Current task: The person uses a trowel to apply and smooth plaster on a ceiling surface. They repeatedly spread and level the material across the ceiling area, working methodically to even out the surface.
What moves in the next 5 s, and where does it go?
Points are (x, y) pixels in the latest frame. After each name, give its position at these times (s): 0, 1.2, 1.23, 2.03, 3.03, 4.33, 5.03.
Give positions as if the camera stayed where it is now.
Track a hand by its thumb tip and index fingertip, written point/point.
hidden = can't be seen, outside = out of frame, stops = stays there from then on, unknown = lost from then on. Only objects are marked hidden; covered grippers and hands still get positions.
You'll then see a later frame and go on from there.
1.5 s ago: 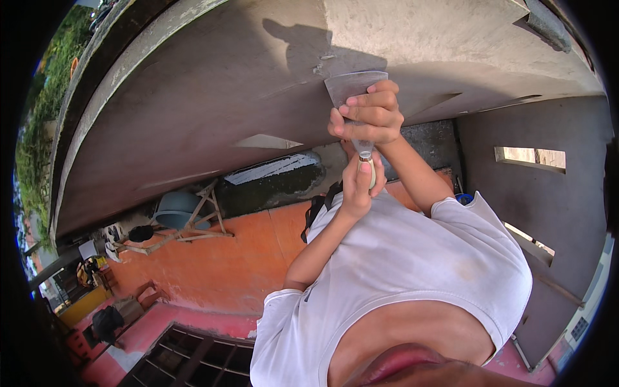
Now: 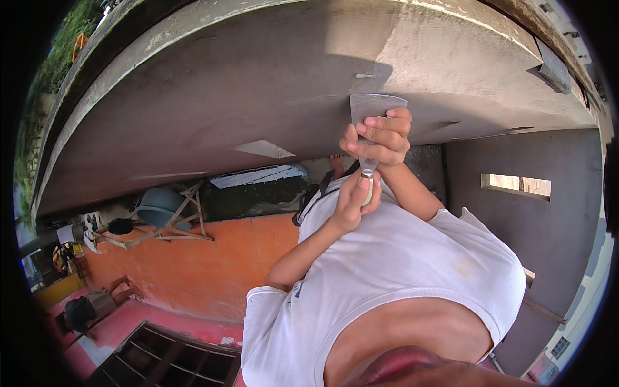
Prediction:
metal putty knife with cream handle: (373, 140) (372, 135) (373, 135) (364, 133) (367, 123) (372, 130) (383, 133)
left hand: (363, 179)/(379, 187) (367, 177)/(377, 187) (367, 177)/(377, 188) (357, 174)/(365, 185) (357, 167)/(366, 178) (362, 175)/(373, 178) (373, 178)/(382, 180)
right hand: (345, 128)/(347, 148) (349, 123)/(351, 149) (347, 122)/(350, 149) (337, 117)/(339, 143) (337, 104)/(341, 130) (346, 108)/(345, 134) (358, 110)/(358, 136)

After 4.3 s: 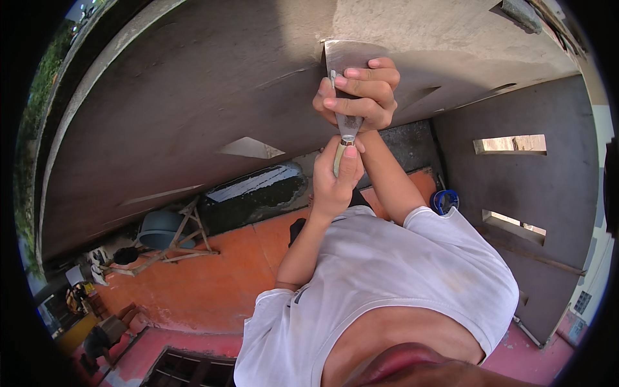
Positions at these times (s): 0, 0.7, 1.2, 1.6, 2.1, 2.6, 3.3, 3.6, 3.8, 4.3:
metal putty knife with cream handle: (350, 100) (362, 100) (367, 101) (367, 99) (346, 93) (352, 100) (337, 97) (342, 102) (345, 97) (397, 90)
left hand: (349, 146)/(362, 150) (361, 148)/(371, 151) (371, 148)/(383, 152) (371, 145)/(383, 149) (349, 142)/(360, 144) (358, 152)/(366, 159) (338, 145)/(342, 156) (342, 148)/(353, 155) (348, 144)/(355, 149) (374, 145)/(385, 143)
right hand: (320, 82)/(323, 106) (332, 82)/(336, 105) (334, 83)/(342, 107) (333, 81)/(342, 105) (309, 82)/(320, 104) (319, 84)/(329, 107) (306, 75)/(314, 101) (310, 88)/(318, 111) (311, 82)/(318, 106) (369, 54)/(376, 83)

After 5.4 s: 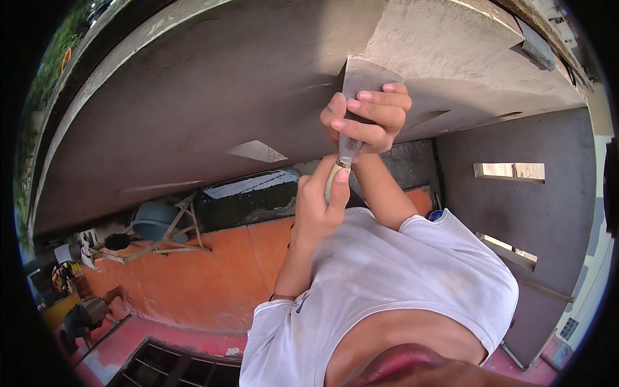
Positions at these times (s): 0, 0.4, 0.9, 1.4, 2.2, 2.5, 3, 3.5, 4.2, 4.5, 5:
metal putty knife with cream handle: (358, 121) (373, 110) (369, 115) (379, 108) (376, 109) (373, 112) (371, 114) (379, 103) (386, 95) (395, 101) (392, 86)
left hand: (348, 172)/(350, 164) (366, 153)/(373, 148) (359, 164)/(364, 160) (366, 155)/(377, 157) (367, 159)/(376, 161) (361, 160)/(373, 165) (361, 160)/(370, 165) (362, 157)/(373, 164) (370, 151)/(380, 158) (377, 154)/(387, 162) (371, 152)/(386, 162)
right hand: (332, 96)/(332, 126) (347, 89)/(348, 114) (341, 88)/(343, 119) (349, 83)/(352, 113) (347, 87)/(349, 116) (346, 90)/(346, 120) (342, 89)/(344, 118) (346, 75)/(345, 106) (350, 62)/(355, 98) (361, 63)/(370, 99) (354, 48)/(361, 88)

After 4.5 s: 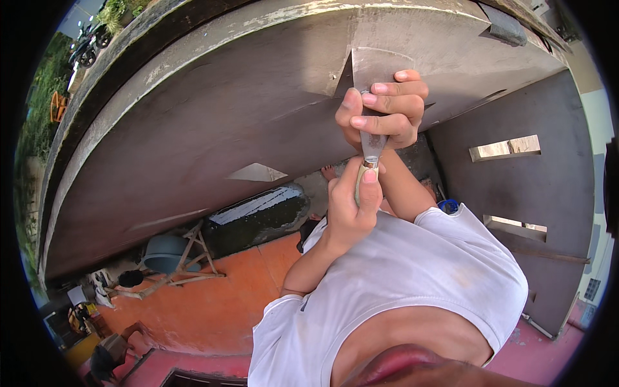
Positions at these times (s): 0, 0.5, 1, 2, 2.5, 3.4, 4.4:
metal putty knife with cream handle: (377, 117) (372, 104) (367, 121) (363, 115) (369, 111) (362, 112) (357, 105)
left hand: (368, 169)/(380, 173) (363, 170)/(379, 174) (361, 174)/(377, 178) (357, 173)/(375, 176) (361, 169)/(379, 172) (356, 173)/(371, 176) (350, 167)/(369, 168)
right hand: (339, 86)/(353, 120) (330, 75)/(343, 114) (329, 94)/(333, 125) (321, 82)/(329, 118) (328, 78)/(342, 116) (324, 89)/(329, 123) (313, 81)/(320, 114)

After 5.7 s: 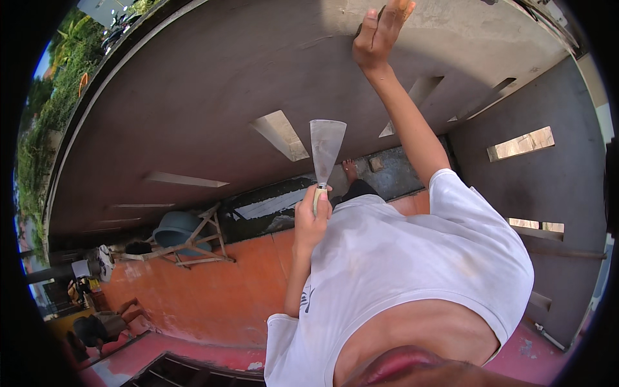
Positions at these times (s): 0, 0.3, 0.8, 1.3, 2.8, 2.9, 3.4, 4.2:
metal putty knife with cream handle: (324, 161) (295, 193) (267, 204) (350, 128) (362, 85) stops
left hand: (323, 194)/(328, 192) (302, 221)/(313, 217) (289, 226)/(286, 211) (361, 166)/(349, 142) (356, 87)/(371, 66) (369, 105)/(393, 96) (392, 96)/(367, 88) (389, 90)/(366, 87)
right hand: (355, 21)/outside (297, 100)/(266, 97) (410, 31)/(423, 13) (369, 167)/(360, 140) (366, 121)/(365, 99) (367, 120)/(363, 104) (365, 113)/(355, 112) (362, 114)/(354, 110)

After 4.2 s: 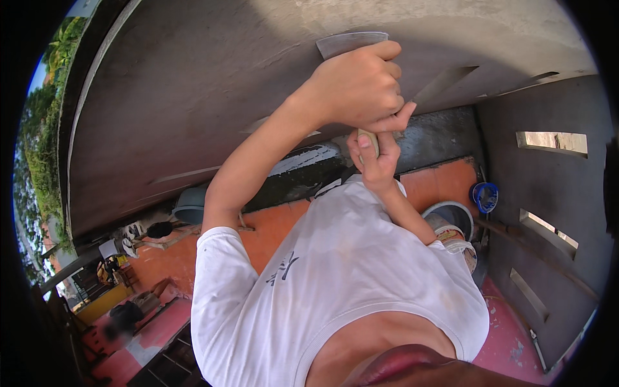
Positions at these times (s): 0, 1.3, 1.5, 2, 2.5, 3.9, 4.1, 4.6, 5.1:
metal putty knife with cream handle: (361, 95) (368, 87) (361, 87) (354, 86) (348, 74) (341, 69) (342, 74) (360, 44) (366, 70)
left hand: (403, 107)/(370, 101) (407, 99)/(383, 97) (403, 105)/(375, 103) (399, 92)/(369, 97) (400, 91)/(367, 93) (401, 95)/(362, 92) (400, 101)/(361, 98) (429, 88)/(373, 76) (424, 104)/(380, 92)
right hand: (363, 138)/(355, 126) (368, 135)/(364, 136) (361, 140)/(354, 142) (356, 133)/(348, 123) (352, 133)/(345, 133) (347, 134)/(332, 119) (349, 138)/(334, 119) (360, 127)/(345, 105) (360, 148)/(369, 116)

